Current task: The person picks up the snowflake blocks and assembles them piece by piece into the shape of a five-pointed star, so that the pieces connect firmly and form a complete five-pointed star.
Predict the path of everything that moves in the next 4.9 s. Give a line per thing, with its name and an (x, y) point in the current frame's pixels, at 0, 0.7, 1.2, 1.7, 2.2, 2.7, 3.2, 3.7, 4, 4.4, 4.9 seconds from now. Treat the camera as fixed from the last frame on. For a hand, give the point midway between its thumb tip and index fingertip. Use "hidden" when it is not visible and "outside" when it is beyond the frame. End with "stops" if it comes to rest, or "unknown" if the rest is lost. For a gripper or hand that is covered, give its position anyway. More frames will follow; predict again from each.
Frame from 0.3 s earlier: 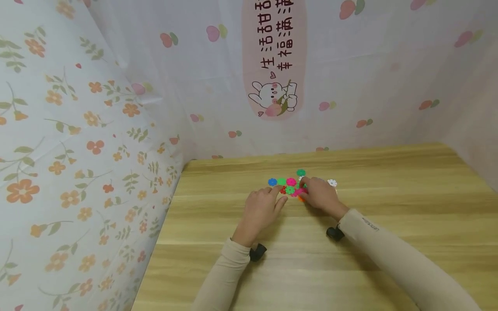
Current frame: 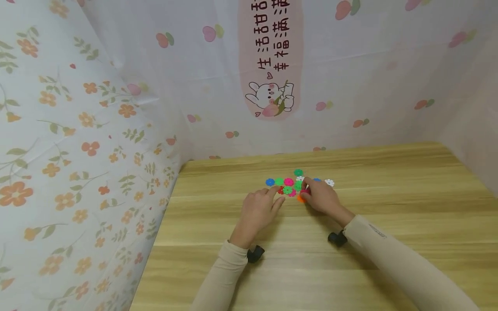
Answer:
left hand: (285, 194) (293, 196) (292, 198) (288, 198) (288, 199) (287, 199) (287, 199) (286, 199) (288, 198) (289, 197) (294, 198)
right hand: (305, 193) (297, 195) (295, 192) (308, 177) (314, 183) (314, 189) (313, 192) (314, 192) (311, 190) (308, 191) (308, 194)

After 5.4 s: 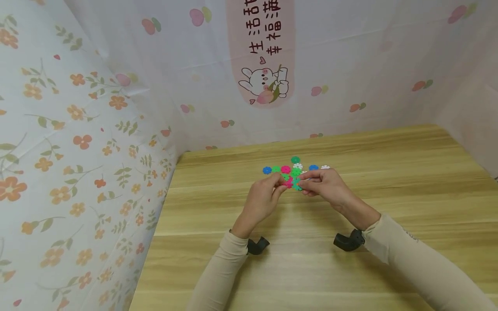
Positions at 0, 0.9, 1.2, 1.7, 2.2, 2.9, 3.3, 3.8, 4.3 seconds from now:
white snowflake block: (325, 168) (325, 168) (325, 168) (325, 168) (326, 169) (325, 171) (320, 172) (309, 176) (301, 181)
right hand: (302, 182) (308, 168) (326, 154) (329, 162) (329, 168) (330, 176) (323, 173) (313, 177) (308, 183)

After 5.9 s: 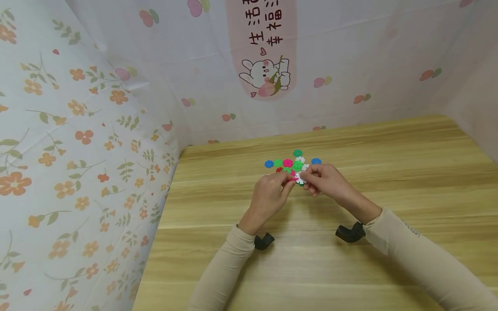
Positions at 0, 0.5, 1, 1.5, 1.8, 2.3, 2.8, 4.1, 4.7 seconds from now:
pink snowflake block: (293, 176) (286, 181) (282, 187) (278, 195) (277, 196) (276, 198) (276, 198) (276, 198) hidden
dark green snowflake block: (300, 183) (294, 188) (290, 193) (285, 199) stops
white snowflake block: (300, 178) (294, 182) (290, 186) (285, 193) (283, 190) stops
left hand: (296, 183) (291, 185) (287, 188) (281, 190) (280, 192) (278, 192) (277, 187) (279, 185) (282, 185)
right hand: (305, 180) (313, 174) (317, 174) (320, 171) (323, 171) (328, 169) (327, 172) (328, 182) (329, 183)

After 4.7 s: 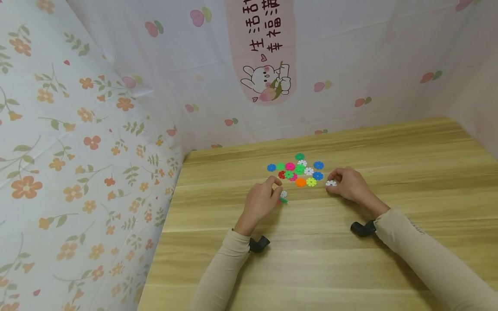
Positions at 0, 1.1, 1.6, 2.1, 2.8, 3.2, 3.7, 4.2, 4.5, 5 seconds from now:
white snowflake block: (331, 183) (314, 187) (300, 190) (293, 187) (285, 182) (283, 180) (280, 178) (279, 179) (280, 179) (284, 180)
left hand: (284, 187) (291, 189) (298, 191) (297, 191) (286, 184) (285, 182) (282, 182) (281, 182) (282, 182) (286, 183)
right hand: (331, 185) (318, 184) (303, 186) (299, 186) (309, 168) (297, 168) (291, 174) (294, 176) (297, 176) (302, 179)

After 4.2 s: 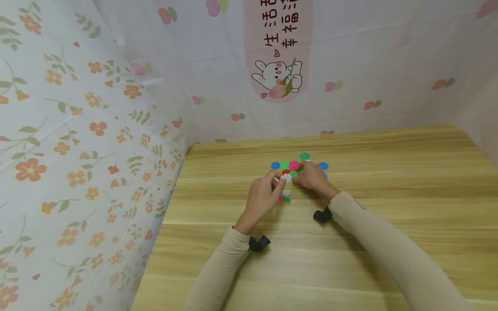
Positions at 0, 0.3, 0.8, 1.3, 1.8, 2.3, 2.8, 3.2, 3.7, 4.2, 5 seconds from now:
light green snowflake block: (293, 174) (297, 174) (305, 177) (305, 180) (305, 180) (303, 182) (299, 182) (300, 180) (302, 180) (302, 180) (286, 176)
left hand: (288, 181) (288, 181) (292, 182) (296, 184) (297, 185) (296, 188) (293, 187) (294, 185) (296, 185) (295, 184) (280, 181)
right hand: (299, 176) (302, 176) (308, 179) (308, 182) (308, 182) (307, 182) (303, 181) (305, 179) (306, 181) (305, 181) (289, 156)

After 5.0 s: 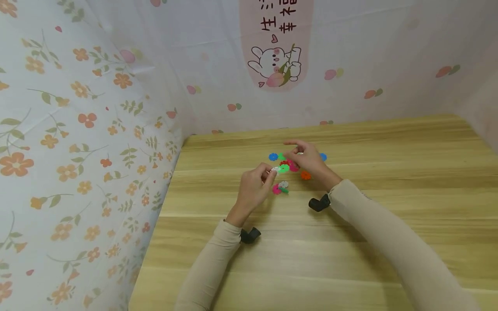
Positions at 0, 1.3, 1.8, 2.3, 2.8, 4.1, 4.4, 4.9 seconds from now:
white snowflake block: (275, 170) (273, 174) (273, 174) (274, 173) (278, 173) (290, 175) (291, 176) (287, 174)
light green snowflake block: (284, 168) (281, 172) (280, 173) (283, 172) (286, 172) (297, 180) (298, 181) (295, 178)
blue snowflake block: (273, 156) (271, 158) (272, 158) (279, 153) (288, 159) (300, 174) (300, 174) (296, 172)
left hand: (278, 173) (274, 176) (274, 177) (276, 176) (280, 176) (292, 179) stops
right hand: (287, 148) (274, 158) (277, 159) (283, 154) (293, 161) (306, 175) (305, 174) (309, 166)

